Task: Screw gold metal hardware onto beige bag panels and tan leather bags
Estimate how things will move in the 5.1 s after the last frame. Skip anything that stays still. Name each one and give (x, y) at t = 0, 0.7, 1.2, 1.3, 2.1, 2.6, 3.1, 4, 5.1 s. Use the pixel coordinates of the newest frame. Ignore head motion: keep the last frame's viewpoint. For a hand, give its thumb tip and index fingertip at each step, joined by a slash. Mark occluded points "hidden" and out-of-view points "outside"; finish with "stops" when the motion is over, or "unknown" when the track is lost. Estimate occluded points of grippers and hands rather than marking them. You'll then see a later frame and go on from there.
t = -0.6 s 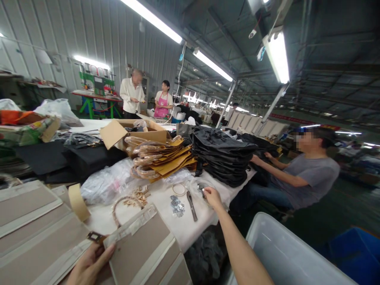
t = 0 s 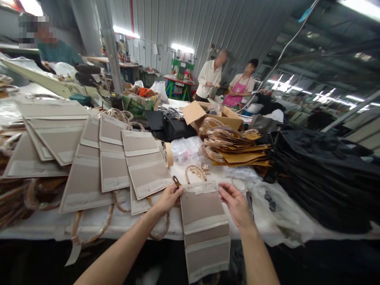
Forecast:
small silver backing plate: (219, 187) (192, 192) (195, 195) (196, 195) (188, 193) (185, 195) (185, 195) (186, 194) hidden
left hand: (187, 189)/(186, 192) (183, 190)/(178, 178) (188, 201)/(189, 195) (188, 201)/(189, 197) (186, 197)/(189, 197) (187, 202)/(187, 194) (185, 201)/(187, 194) (185, 195)/(188, 195) (182, 199)/(189, 199)
right hand: (219, 189)/(219, 186) (191, 193)/(191, 194) (196, 194)/(195, 195) (196, 195)/(195, 195) (190, 193)/(189, 193) (188, 194)/(186, 193) (189, 194)/(186, 193) (189, 194)/(187, 194) (221, 216)/(221, 210)

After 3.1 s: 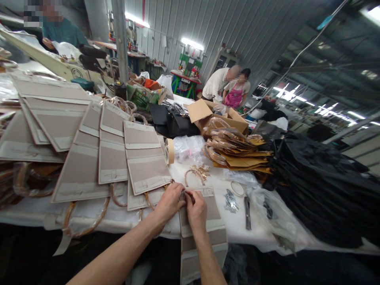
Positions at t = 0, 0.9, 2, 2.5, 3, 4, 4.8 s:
beige bag panel with handle: (203, 228) (203, 228) (201, 236) (201, 233) (201, 234) (203, 238) (203, 238)
small silver backing plate: hidden hidden hidden hidden hidden (238, 197) (211, 202)
left hand: (184, 201)/(186, 193) (184, 194)/(187, 195) (181, 199)/(188, 199) (213, 209)/(211, 205) (214, 205)/(211, 204) (213, 210)/(211, 204) (212, 211)/(210, 204)
right hand: (188, 193)/(185, 192) (189, 194)/(186, 194) (219, 219)/(219, 213) (220, 225)/(220, 217) (220, 225)/(218, 218) (240, 197)/(239, 199) (214, 204)/(211, 205)

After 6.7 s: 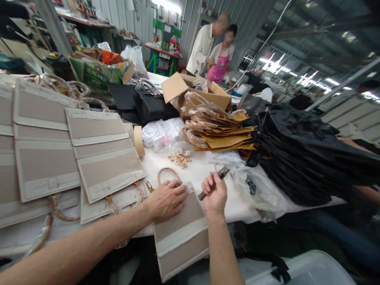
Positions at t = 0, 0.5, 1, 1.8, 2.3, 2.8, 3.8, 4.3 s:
flat dark metal tool: (214, 183) (209, 191) (198, 185) (202, 178) (198, 183) (200, 187) (204, 205) (175, 216)
left hand: (185, 204)/(189, 197) (185, 203)/(189, 196) (184, 204)/(187, 199) (187, 208)/(188, 186) (187, 209)/(187, 188) (187, 208)/(187, 186) (160, 216)/(160, 199) (159, 210)/(161, 200)
right hand: (218, 172)/(215, 181) (215, 178)/(211, 193) (196, 174)/(196, 187) (207, 161)/(207, 174) (199, 168)/(199, 182) (205, 174)/(205, 190) (218, 191)/(214, 203) (191, 201)/(184, 219)

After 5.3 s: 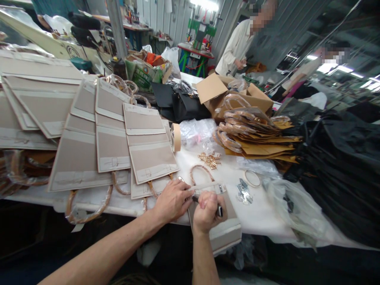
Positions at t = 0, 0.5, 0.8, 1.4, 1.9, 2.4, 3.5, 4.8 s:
flat dark metal tool: (208, 205) (220, 198) (205, 188) (207, 199) (214, 206) (279, 206) (269, 203) (269, 203)
left hand: (193, 201)/(194, 198) (196, 210)/(194, 188) (195, 209)/(193, 192) (194, 210)/(194, 189) (195, 209)/(194, 188) (195, 207)/(195, 187) (187, 217)/(195, 201) (93, 259)/(94, 269)
right hand: (213, 195)/(205, 207) (228, 183)/(220, 199) (207, 172)/(202, 187) (211, 183)/(209, 200) (219, 191)/(218, 207) (273, 190)/(275, 189) (252, 247)/(250, 238) (153, 274)/(144, 269)

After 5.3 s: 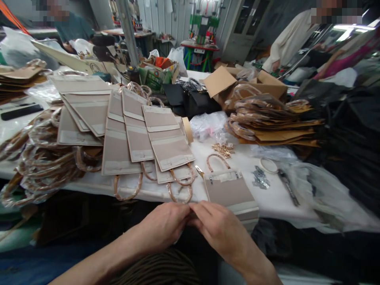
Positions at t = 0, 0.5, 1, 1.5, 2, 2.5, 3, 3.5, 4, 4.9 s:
strip of beige adhesive patches: (162, 211) (175, 210) (187, 209) (187, 218) (187, 207) (185, 203) (189, 206) (193, 213) (192, 216) (178, 229)
small beige adhesive patch: hidden hidden (246, 179) (237, 173) stops
right hand: (194, 220)/(188, 212) (194, 226)/(203, 231) (248, 179)/(246, 177) (238, 172)/(237, 174) (237, 170)/(240, 168) (246, 170)/(250, 166) (191, 209)/(186, 206) (196, 216)/(192, 213) (197, 218)/(199, 225) (218, 180)/(219, 182)

